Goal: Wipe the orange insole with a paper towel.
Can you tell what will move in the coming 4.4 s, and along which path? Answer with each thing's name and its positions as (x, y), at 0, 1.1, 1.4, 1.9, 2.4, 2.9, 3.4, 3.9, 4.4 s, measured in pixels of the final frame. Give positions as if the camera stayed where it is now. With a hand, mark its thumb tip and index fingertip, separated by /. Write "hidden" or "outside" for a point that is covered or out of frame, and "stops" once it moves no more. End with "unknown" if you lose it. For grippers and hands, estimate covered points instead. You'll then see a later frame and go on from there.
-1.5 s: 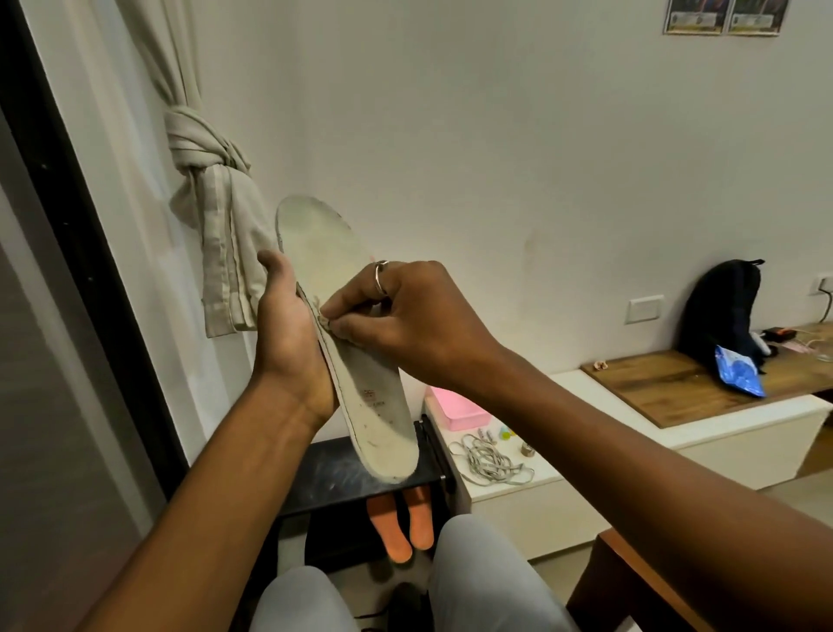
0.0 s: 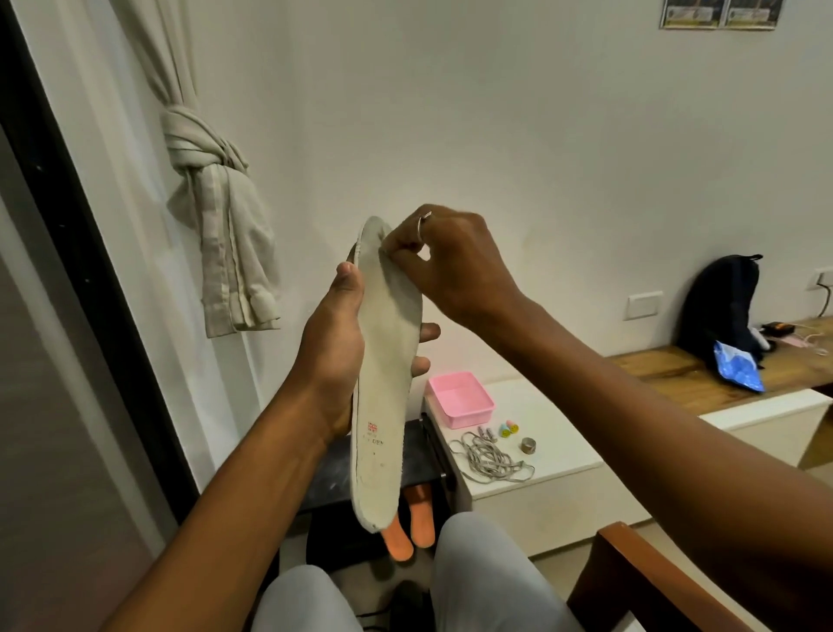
white insole: (385, 371) (388, 375) (384, 379) (384, 379) (390, 377) (381, 378) (366, 406) (356, 472) (362, 539)
small paper towel wad: (381, 240) (390, 271) (381, 242) (354, 252) (394, 264) (377, 311) (358, 329) (357, 385) (371, 437)
left hand: (347, 264)/(401, 271) (356, 263)/(397, 267) (356, 263)/(407, 276) (354, 264)/(406, 276) (358, 261)/(397, 265) (353, 265)/(388, 279) (358, 365)/(354, 354) (345, 446)/(339, 449) (348, 522)/(341, 523)
right hand: (400, 250)/(389, 249) (411, 280)/(391, 278) (401, 249)/(388, 243) (379, 260)/(371, 250) (413, 268)/(405, 270) (401, 315)/(380, 316) (370, 331)/(364, 323) (362, 383)/(360, 380) (373, 435)/(371, 429)

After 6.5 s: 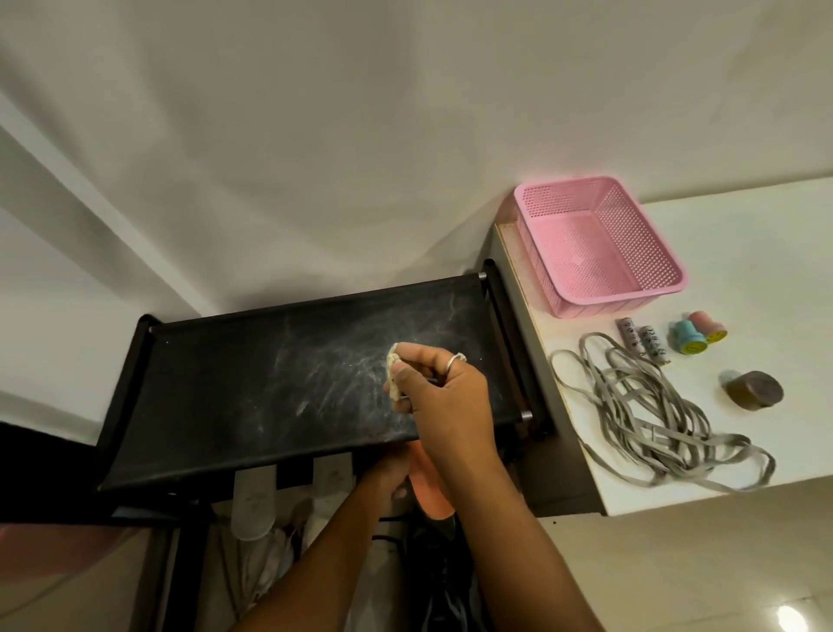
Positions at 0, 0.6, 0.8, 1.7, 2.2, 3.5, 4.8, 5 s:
orange insole: (428, 482) (375, 509) (338, 524) hidden hidden hidden hidden hidden
small paper towel wad: (393, 371) (384, 388) (368, 446) hidden hidden hidden hidden hidden
left hand: (417, 443)/(425, 445) (355, 555)/(361, 561) (303, 601)/(316, 630) unknown
right hand: (399, 365)/(397, 352) (387, 391)/(380, 370) (374, 445)/(361, 426) unknown

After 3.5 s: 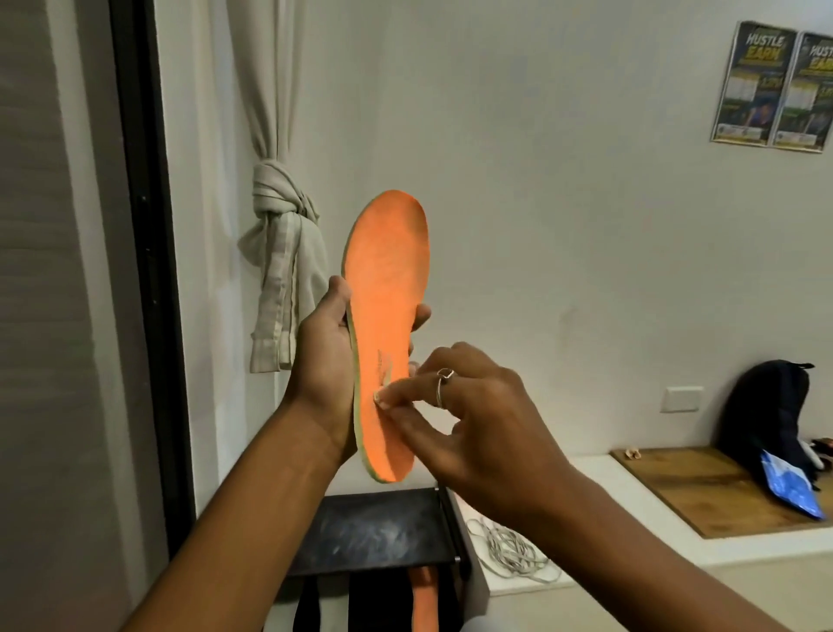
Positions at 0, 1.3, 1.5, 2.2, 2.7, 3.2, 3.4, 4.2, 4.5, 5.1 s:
orange insole: (387, 332) (407, 357) (436, 368) (429, 370) (412, 400) (422, 420) (415, 412) stops
small paper towel wad: (381, 396) (387, 317) (430, 249) (394, 317) (398, 271) (421, 263) (398, 306) (423, 334) (440, 317) (425, 371)
left hand: (339, 273)/(408, 293) (380, 279)/(449, 293) (411, 285)/(476, 313) (393, 289)/(461, 298) (377, 282)/(437, 285) (396, 293)/(456, 299) (383, 292)/(450, 300) (403, 290)/(424, 276) (405, 288)/(436, 286) (404, 292)/(428, 282)
right hand: (393, 409)/(384, 391) (402, 326)/(393, 316) (445, 259)/(438, 249) (416, 312)/(408, 301) (412, 278)/(405, 268) (430, 271)/(424, 261) (406, 317)/(400, 307) (443, 336)/(433, 335) (455, 321)/(447, 316) (448, 373)/(445, 380)

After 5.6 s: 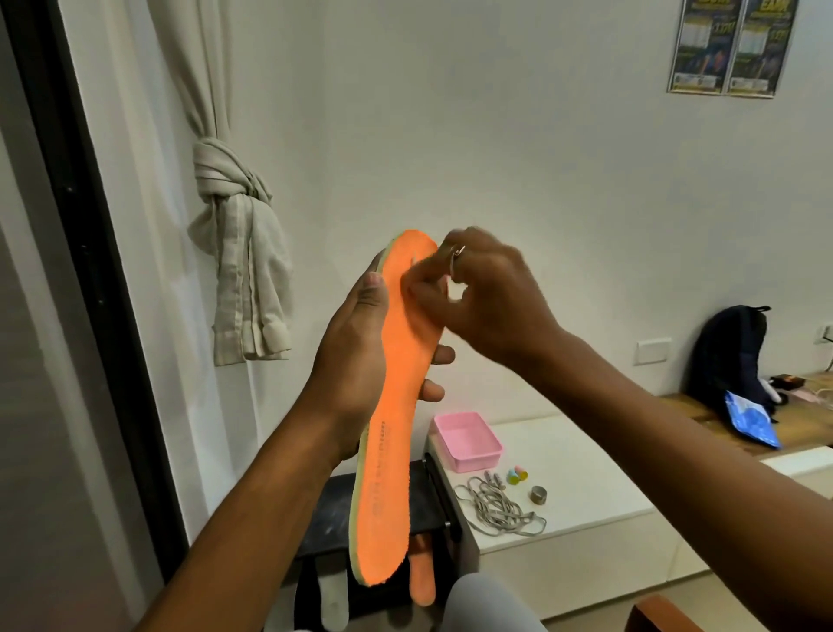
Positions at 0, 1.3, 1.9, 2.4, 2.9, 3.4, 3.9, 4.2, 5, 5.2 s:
orange insole: (397, 401) (405, 397) (400, 394) (405, 404) (404, 399) (402, 392) (414, 406) (414, 406) (417, 403) (412, 394)
small paper towel wad: (407, 276) (420, 263) (403, 285) (412, 235) (413, 259) (413, 307) (438, 233) (421, 242) (448, 237) (429, 280)
left hand: (375, 272)/(413, 264) (387, 273)/(414, 249) (383, 271)/(413, 250) (392, 276)/(420, 254) (389, 275)/(418, 251) (385, 270)/(412, 246) (408, 280)/(427, 250) (404, 276)/(430, 250) (411, 293)/(422, 260) (393, 273)/(416, 240)
right hand: (423, 280)/(418, 279) (437, 266)/(431, 263) (419, 290)/(414, 287) (427, 242)/(421, 233) (429, 264)/(425, 263) (429, 308)/(421, 307) (451, 241)/(449, 234) (435, 249)/(433, 244) (461, 241)/(459, 238) (446, 280)/(442, 279)

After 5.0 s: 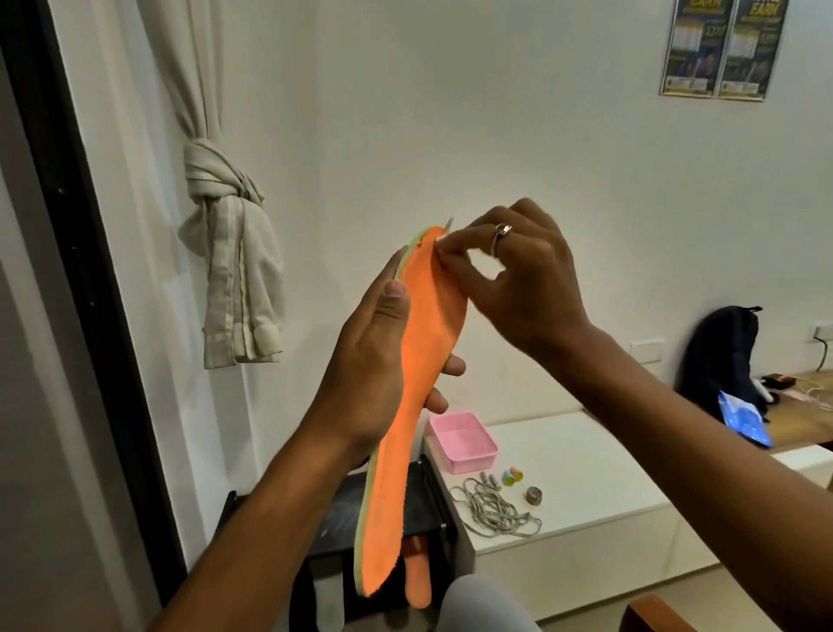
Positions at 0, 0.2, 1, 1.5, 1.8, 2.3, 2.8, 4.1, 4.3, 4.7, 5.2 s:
orange insole: (409, 407) (403, 398) (393, 354) (376, 352) (348, 336) (326, 330) (354, 301) (309, 281) (312, 282) (330, 276) (342, 292)
small paper towel wad: (440, 240) (421, 283) (389, 273) (354, 288) (323, 373) (301, 400) (331, 309) (298, 383) (317, 341) (326, 326) (314, 318)
left hand: (402, 296)/(413, 262) (384, 276)/(407, 243) (372, 278)/(424, 279) (335, 274)/(402, 278) (302, 264)/(377, 282) (276, 256)/(358, 273) (311, 264)/(385, 282) (261, 259)/(343, 268) (263, 260)/(342, 265) (273, 264)/(352, 273) (298, 272)/(372, 288)
right hand: (453, 243)/(451, 240) (438, 283)/(434, 281) (403, 279)/(400, 271) (366, 298)/(363, 282) (342, 383)/(340, 361) (319, 408)/(318, 386) (345, 316)/(341, 305) (310, 391)/(309, 370) (330, 348)/(333, 330) (338, 329)/(338, 313) (330, 327)/(326, 313)

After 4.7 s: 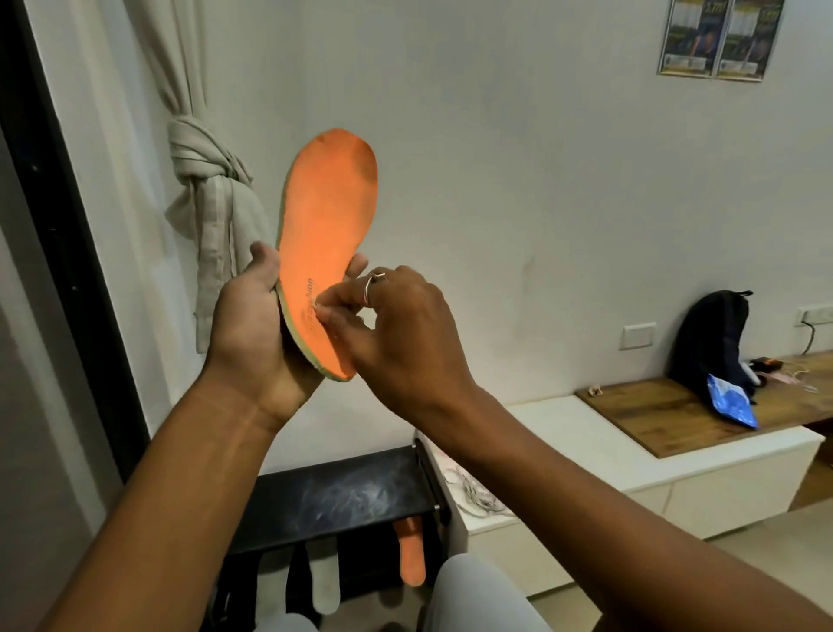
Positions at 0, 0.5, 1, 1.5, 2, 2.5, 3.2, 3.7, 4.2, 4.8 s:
orange insole: (320, 255) (332, 271) (327, 274) (346, 272) (356, 290) (357, 294) (328, 282) (318, 274) (308, 273) (350, 291)
small paper towel wad: (316, 306) (303, 298) (312, 323) (338, 295) (342, 270) (336, 264) (303, 360) (300, 361) (313, 360) (351, 260)
left hand: (260, 242)/(342, 253) (287, 250)/(363, 268) (281, 246)/(359, 265) (299, 250)/(372, 265) (315, 255)/(381, 267) (318, 259)/(380, 265) (281, 248)/(356, 263) (271, 244)/(350, 257) (260, 240)/(338, 245) (320, 257)/(376, 272)
right hand: (328, 310)/(328, 293) (320, 307)/(316, 293) (328, 326)/(326, 312) (348, 298)/(346, 287) (356, 276)/(349, 262) (351, 272)/(345, 258) (320, 371)/(313, 350) (314, 368)/(311, 351) (323, 368)/(322, 352) (366, 265)/(360, 257)

